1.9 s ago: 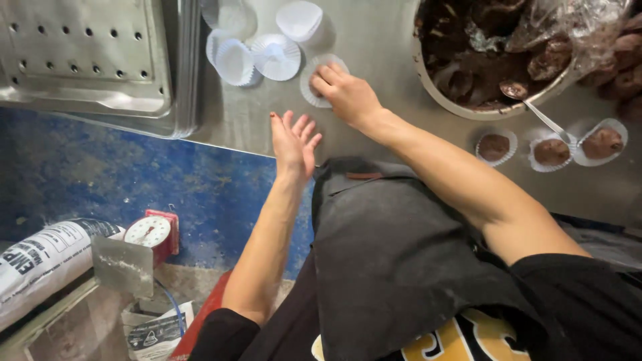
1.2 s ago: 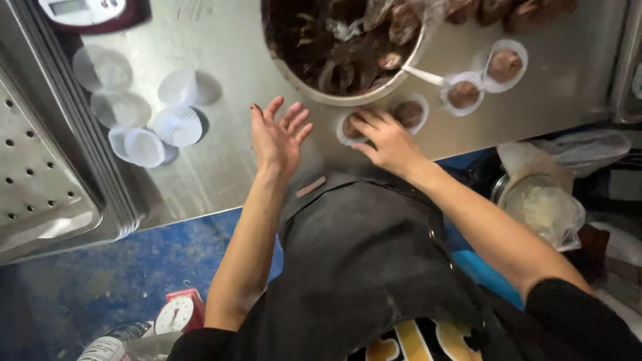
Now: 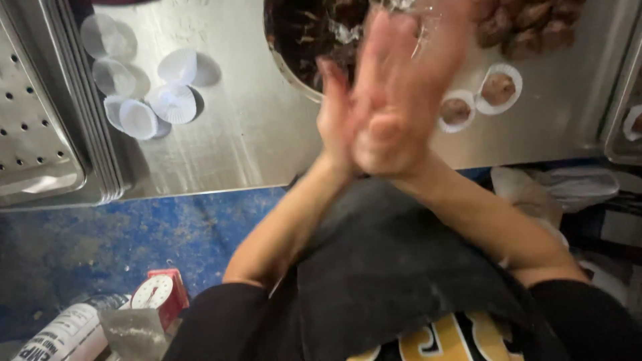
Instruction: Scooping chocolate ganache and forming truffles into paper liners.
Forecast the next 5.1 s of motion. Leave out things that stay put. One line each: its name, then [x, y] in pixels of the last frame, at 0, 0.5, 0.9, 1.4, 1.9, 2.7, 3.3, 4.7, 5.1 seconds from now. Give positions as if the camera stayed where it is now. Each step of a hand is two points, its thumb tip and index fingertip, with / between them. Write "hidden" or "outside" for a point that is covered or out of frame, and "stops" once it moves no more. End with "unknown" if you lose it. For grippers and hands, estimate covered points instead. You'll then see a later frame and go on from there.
metal spoon: [418, 58] [418, 58] [418, 58] [371, 97] [395, 65] [340, 86] [353, 75] [364, 79] [364, 79]
chocolate dough piece: [431, 59] [374, 104] [328, 141] [307, 156] [342, 146] [340, 121] [333, 73] [338, 96] [342, 104]
left hand: [321, 65]/[382, 25] [297, 84]/[340, 13] [294, 97]/[340, 81] [301, 155]/[311, 150] [340, 147]/[343, 142] [335, 116]/[340, 111] [306, 76]/[323, 63] [341, 99]/[342, 66] [346, 98]/[347, 70]
right hand: [339, 81]/[350, 34] [300, 79]/[333, 2] [362, 137]/[367, 125] [345, 124]/[346, 99] [400, 82]/[406, 81] [352, 80]/[343, 82] [370, 98]/[357, 81] [365, 91]/[367, 68] [366, 100]/[370, 74]

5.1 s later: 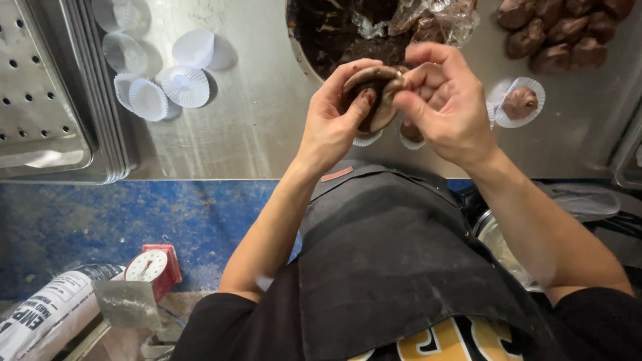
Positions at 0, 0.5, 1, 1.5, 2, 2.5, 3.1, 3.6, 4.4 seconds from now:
chocolate dough piece: [372, 98] [376, 100] [368, 100] [377, 90] [380, 97] [362, 104] [370, 91] [362, 109] [358, 93]
left hand: [375, 92]/[380, 64] [377, 95]/[386, 65] [340, 89]/[364, 65] [322, 83]/[353, 62] [343, 95]/[375, 76] [315, 103]/[367, 81] [322, 85]/[377, 64] [328, 70]/[383, 91] [311, 86]/[365, 73]
right hand: [398, 96]/[405, 70] [397, 100]/[403, 83] [386, 101]/[393, 79] [385, 104]/[393, 96] [384, 103]/[391, 82] [385, 108]/[386, 87] [391, 89]/[396, 73] [380, 109]/[381, 102] [380, 95]/[383, 84]

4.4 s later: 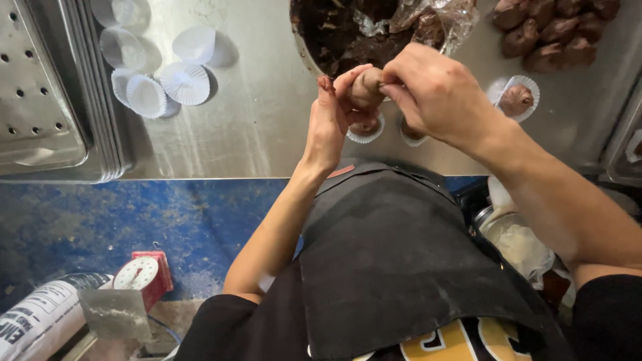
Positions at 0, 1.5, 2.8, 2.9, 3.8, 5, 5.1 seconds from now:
chocolate dough piece: [367, 88] [196, 110] [316, 95] [324, 96] [299, 108] stops
chocolate dough piece: hidden hidden [538, 31] [543, 32] [427, 88] [399, 90] [402, 87]
white paper liner: [186, 83] [196, 99] [314, 91] [321, 92] [298, 105] stops
left hand: [318, 82]/[370, 71] [167, 108]/[202, 87] [321, 120]/[314, 85] [326, 114]/[313, 76] [378, 16]/outside [399, 88]/[412, 80] [388, 84]/[403, 77]
right hand: [386, 92]/[390, 80] [210, 123]/[194, 103] [564, 49]/[566, 37] [543, 32]/[558, 30] [469, 16]/outside [477, 33]/[473, 30] [606, 22]/outside

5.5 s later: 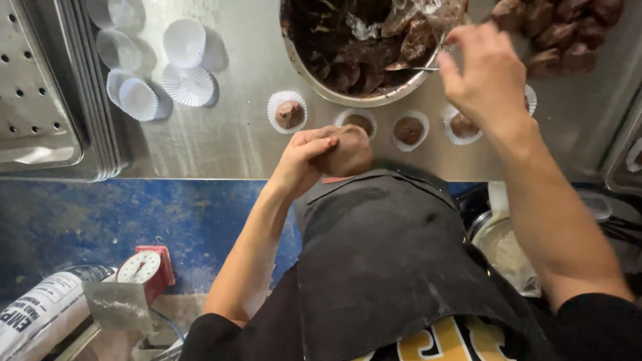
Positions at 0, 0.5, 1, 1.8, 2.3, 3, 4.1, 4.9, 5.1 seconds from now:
metal spoon: [416, 68] [373, 63] [359, 84] [383, 84] [397, 83] [408, 76] [396, 74] stops
chocolate dough piece: [343, 150] [356, 124] [357, 119] [364, 84] [354, 84] [356, 86] [373, 113] [372, 98] [371, 105]
left hand: [332, 139]/[353, 127] [356, 128]/[359, 125] [356, 122]/[359, 117] [333, 74]/[363, 68] [335, 73]/[353, 69] [343, 85]/[351, 67] [375, 111]/[386, 87] [338, 87]/[368, 68] [344, 83]/[379, 77]
right hand: [447, 47]/[456, 33] [386, 73]/[387, 68] [377, 83]/[371, 82] [413, 112]/[390, 87] [419, 105]/[412, 93] [423, 89]/[418, 73] [397, 114]/[393, 102] [390, 109]/[397, 96] [385, 112]/[383, 99]

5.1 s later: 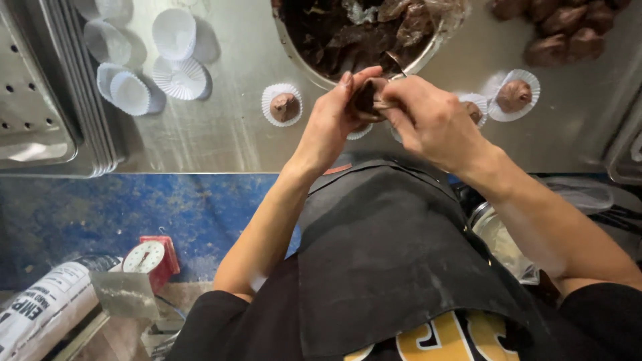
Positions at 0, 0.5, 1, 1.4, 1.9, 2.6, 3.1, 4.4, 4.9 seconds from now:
chocolate dough piece: [370, 99] [359, 92] [354, 104] [357, 111] [363, 104] [359, 99] [316, 118] [254, 51] [244, 63]
white paper liner: [180, 77] [180, 77] [180, 77] [180, 77] [180, 77] [180, 77] [180, 77] [252, 46] [244, 59]
left hand: [342, 77]/[378, 69] [321, 86]/[344, 40] [302, 117]/[360, 76] [316, 84]/[382, 78] [319, 72]/[379, 79] [313, 77]/[367, 78] [271, 113]/[317, 99] [158, 110]/[178, 98] [253, 77]/[287, 61]
right hand: [384, 107]/[383, 94] [386, 101]/[385, 89] [381, 108]/[380, 83] [383, 113]/[379, 107] [383, 102]/[385, 89] [374, 97]/[376, 90] [319, 134]/[318, 99] [252, 73]/[244, 40] [521, 50]/[523, 42]

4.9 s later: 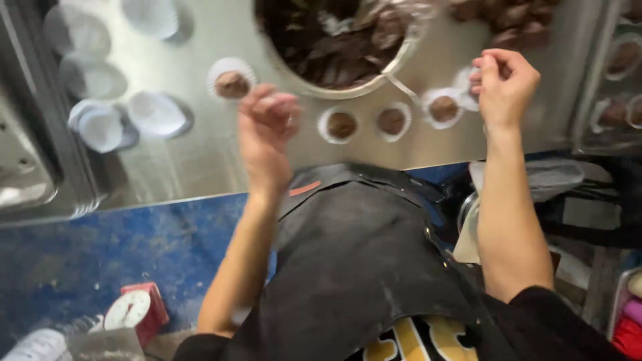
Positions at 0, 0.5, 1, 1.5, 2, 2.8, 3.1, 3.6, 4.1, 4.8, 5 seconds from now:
metal spoon: [399, 85] [399, 85] [399, 85] [399, 85] [386, 80] [370, 74] [333, 59] [332, 83] [353, 89] [366, 76] [366, 76]
chocolate dough piece: hidden [492, 48] [426, 82] [339, 127] [322, 139] [330, 153] [330, 125] [327, 126] [324, 78] [327, 88] [335, 97]
left hand: [238, 110]/[269, 90] [324, 170]/[377, 134] [284, 69]/[324, 21] [260, 66]/[314, 13] [263, 66]/[305, 46] [328, 150]/[338, 143] [325, 123]/[332, 112] [323, 126]/[331, 120] [300, 79]/[319, 69] [324, 90]/[318, 65] [340, 100]/[332, 69]
right hand: [488, 57]/[488, 51] [506, 56]/[514, 45] [310, 101]/[332, 39] [277, 79]/[329, 22] [364, 133]/[360, 116] [381, 90]/[379, 81] [350, 69]/[342, 57] [353, 85]/[345, 86] [378, 114]/[366, 96] [361, 101]/[358, 86] [371, 90]/[375, 85]

